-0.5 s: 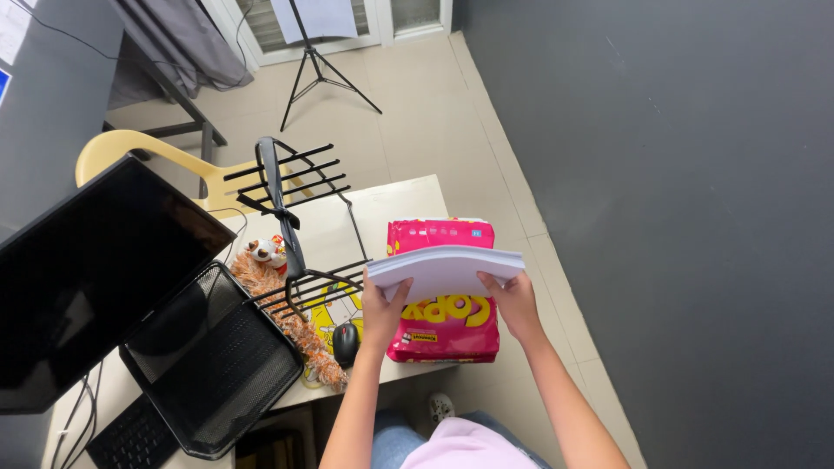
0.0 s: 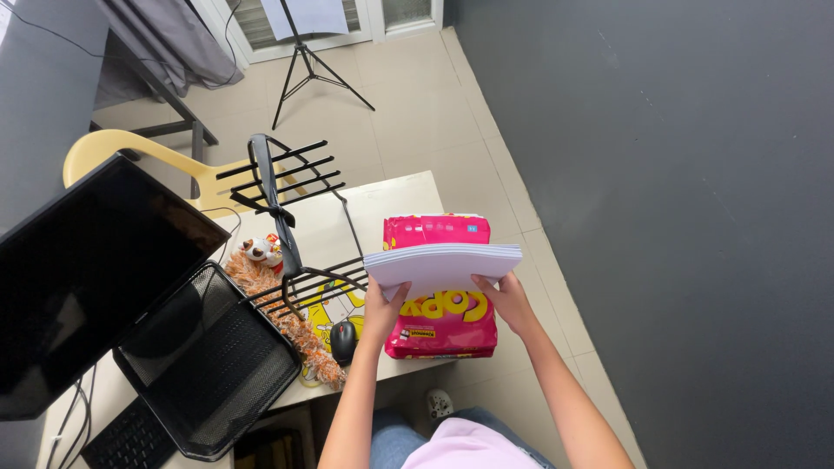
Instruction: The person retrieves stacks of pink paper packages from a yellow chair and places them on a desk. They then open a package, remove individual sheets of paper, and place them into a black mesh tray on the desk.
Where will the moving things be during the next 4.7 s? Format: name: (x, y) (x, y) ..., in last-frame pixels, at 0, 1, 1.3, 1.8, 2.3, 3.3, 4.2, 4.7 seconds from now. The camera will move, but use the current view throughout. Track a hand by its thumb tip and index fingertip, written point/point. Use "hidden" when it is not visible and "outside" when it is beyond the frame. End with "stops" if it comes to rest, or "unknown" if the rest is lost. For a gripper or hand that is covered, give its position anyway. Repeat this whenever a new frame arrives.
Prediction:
stack of white paper sheets: (442, 266) (439, 308) (375, 362) (360, 316) (369, 311) (368, 314) (367, 317) (365, 308)
black mesh tray: (208, 362) (208, 362) (208, 362) (208, 362) (208, 362) (208, 362) (208, 362) (334, 300)
left hand: (408, 283)/(393, 267) (395, 307)/(390, 298) (345, 352)/(338, 344) (338, 346)/(326, 341) (349, 337)/(335, 339) (336, 349)/(327, 339) (341, 351)/(324, 348) (317, 361)/(300, 352)
right hand: (475, 276)/(477, 265) (474, 303)/(469, 293) (424, 337)/(414, 319) (392, 319)/(394, 310) (395, 309)/(412, 302) (404, 306)/(409, 288) (400, 316)/(411, 289) (412, 297)/(417, 280)

